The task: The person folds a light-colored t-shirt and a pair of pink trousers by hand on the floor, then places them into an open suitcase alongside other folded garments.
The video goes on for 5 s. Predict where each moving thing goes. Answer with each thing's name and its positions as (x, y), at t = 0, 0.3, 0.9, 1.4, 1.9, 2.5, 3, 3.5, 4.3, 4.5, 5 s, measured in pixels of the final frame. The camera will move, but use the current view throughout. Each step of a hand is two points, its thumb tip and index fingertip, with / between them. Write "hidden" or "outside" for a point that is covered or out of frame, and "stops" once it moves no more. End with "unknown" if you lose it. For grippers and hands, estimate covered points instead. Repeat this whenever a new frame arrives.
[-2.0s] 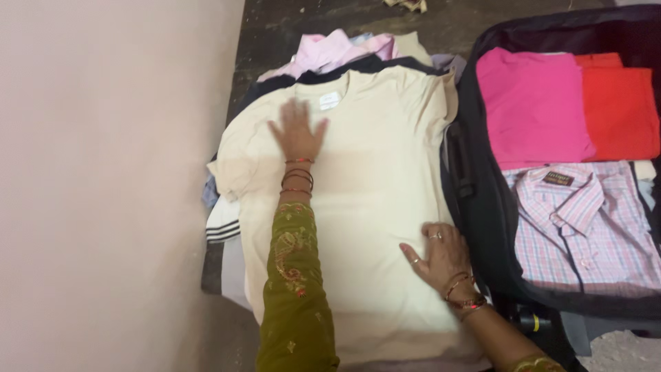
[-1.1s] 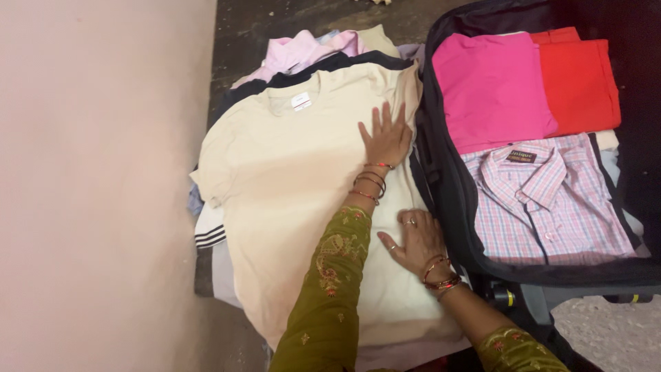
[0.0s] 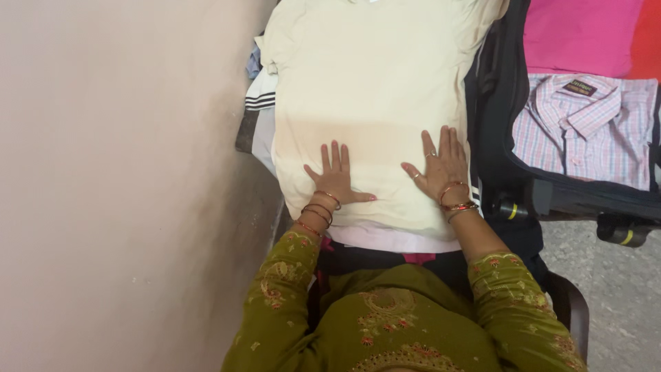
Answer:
pink trousers: (578, 36) (578, 36) (578, 36) (578, 36) (578, 36) (578, 36) (575, 20) outside (520, 87) (515, 77) (501, 84)
left hand: (375, 200)/(343, 146) (375, 221)/(347, 160) (377, 238)/(371, 205) (408, 143)/(392, 114) (432, 147)/(419, 117) (438, 157)/(419, 121) (440, 157)/(422, 121) (439, 158)/(420, 123) (436, 156)/(419, 121) (436, 156)/(418, 120) (465, 152)/(465, 119)
right hand: (404, 165)/(426, 132) (398, 195)/(413, 158) (409, 247)/(394, 194) (401, 173)/(416, 141) (419, 188)/(434, 165) (597, 44)/(625, 45) (568, 58)/(591, 61) outside (510, 69)/(498, 52) (521, 58)/(561, 2) (507, 69)/(529, 43)

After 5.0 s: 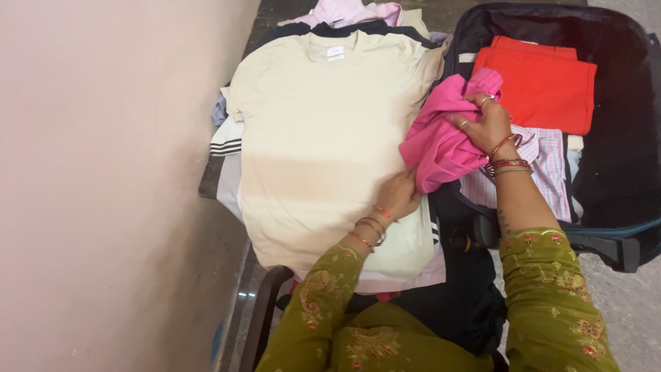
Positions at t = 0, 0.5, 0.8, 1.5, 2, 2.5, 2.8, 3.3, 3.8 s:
pink trousers: (446, 132) (407, 138) (387, 162) (388, 164) (380, 153) (376, 152) (372, 155) (370, 157) (382, 160)
left hand: (422, 190)/(420, 161) (346, 183)/(354, 175) (348, 220)/(352, 219) (376, 162)/(357, 121) (356, 111)/(346, 107) (375, 162)/(351, 133) (368, 196)/(362, 174) (364, 178)/(350, 158) (378, 128)/(351, 107)
right hand: (450, 120)/(465, 99) (410, 119)/(406, 105) (365, 183)/(365, 159) (377, 187)/(387, 183) (376, 186)/(387, 174) (380, 174)/(416, 142) (388, 172)/(413, 146) (385, 173)/(404, 144) (388, 183)/(409, 156)

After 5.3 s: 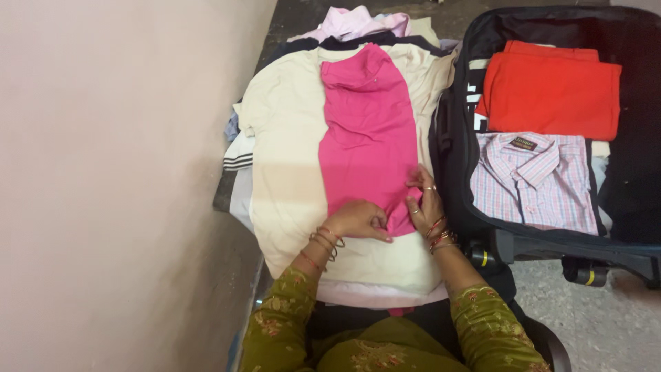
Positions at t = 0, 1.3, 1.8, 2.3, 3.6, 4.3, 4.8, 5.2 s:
pink trousers: (369, 143) (370, 162) (369, 161) (369, 160) (372, 159) (372, 157) (372, 165) (375, 169)
left hand: (385, 236)/(381, 224) (381, 217)/(344, 174) (370, 196)/(339, 171) (367, 193)/(340, 172) (357, 197)/(342, 181) (357, 198)/(344, 182) (359, 200)/(344, 184) (381, 182)/(355, 156)
right hand: (404, 195)/(421, 166) (391, 192)/(403, 174) (387, 195)/(405, 168) (389, 195)/(401, 172) (393, 195)/(400, 178) (395, 197)/(398, 181) (398, 197)/(404, 178) (398, 205)/(403, 184)

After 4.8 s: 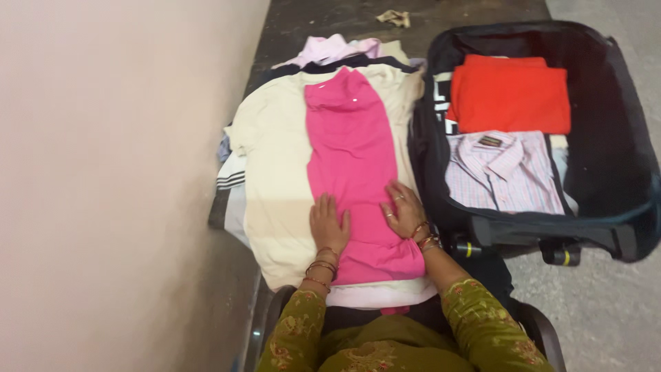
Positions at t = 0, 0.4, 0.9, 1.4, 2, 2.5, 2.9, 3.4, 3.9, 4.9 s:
pink trousers: (356, 176) (360, 180) (357, 180) (351, 184) (351, 185) (352, 189) (372, 198) (364, 200) (366, 201) (371, 203)
left hand: (347, 211)/(332, 196) (367, 192)/(340, 170) (363, 192)/(342, 177) (360, 193)/(341, 178) (358, 192)/(346, 185) (370, 189)/(351, 181) (374, 200)/(370, 209) (381, 160)/(367, 163) (339, 167)/(345, 161) (348, 184)/(353, 178)
right hand: (383, 205)/(388, 186) (385, 212)/(387, 192) (382, 191)/(388, 179) (370, 203)/(374, 179) (374, 203)/(370, 179) (368, 212)/(374, 206) (406, 182)/(405, 175) (378, 197)/(382, 180) (382, 193)/(396, 171) (371, 168)/(375, 158)

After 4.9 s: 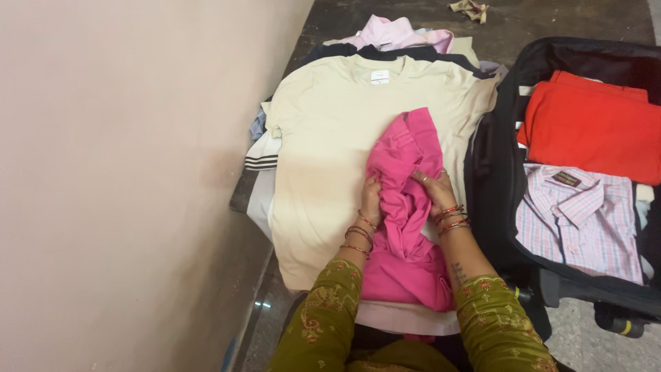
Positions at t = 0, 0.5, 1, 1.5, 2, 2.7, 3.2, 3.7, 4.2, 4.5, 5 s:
pink trousers: (405, 209) (399, 200) (405, 171) (397, 167) (398, 170) (395, 177) (384, 169) (394, 174) (398, 181) (400, 195) (399, 228)
left hand: (382, 182)/(389, 176) (343, 146)/(349, 135) (385, 143)/(362, 137) (324, 122)/(319, 123) (406, 203)/(390, 166) (383, 225)/(377, 201) (295, 189)/(301, 182) (364, 192)/(349, 187) (372, 189)/(370, 186) (404, 213)/(389, 199) (413, 248)/(404, 245)
right hand: (415, 172)/(420, 161) (438, 155)/(436, 156) (421, 155)/(442, 139) (418, 156)/(457, 129) (409, 169)/(455, 141) (419, 206)/(434, 181) (435, 198)/(432, 185) (429, 195)/(429, 195) (425, 204)/(433, 212) (421, 238)/(434, 239) (421, 211)/(421, 188)

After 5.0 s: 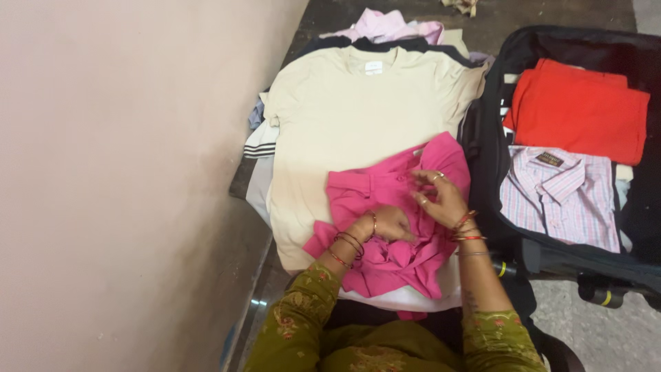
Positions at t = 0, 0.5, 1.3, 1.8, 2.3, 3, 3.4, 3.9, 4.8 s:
pink trousers: (395, 212) (396, 215) (395, 215) (395, 215) (395, 215) (395, 215) (394, 215) (390, 215) (385, 227)
left hand: (409, 233)/(400, 231) (403, 185)/(388, 181) (396, 184)/(393, 186) (395, 189)/(391, 187) (393, 188)/(391, 188) (393, 185)/(387, 185) (375, 187)/(371, 183) (347, 186)/(321, 174) (350, 192)/(331, 192)
right hand: (415, 193)/(415, 171) (411, 187)/(409, 174) (404, 187)/(403, 175) (404, 184)/(406, 184) (405, 185)/(406, 184) (407, 187)/(407, 185) (426, 182)/(424, 180) (404, 192)/(415, 174) (412, 177)/(440, 153)

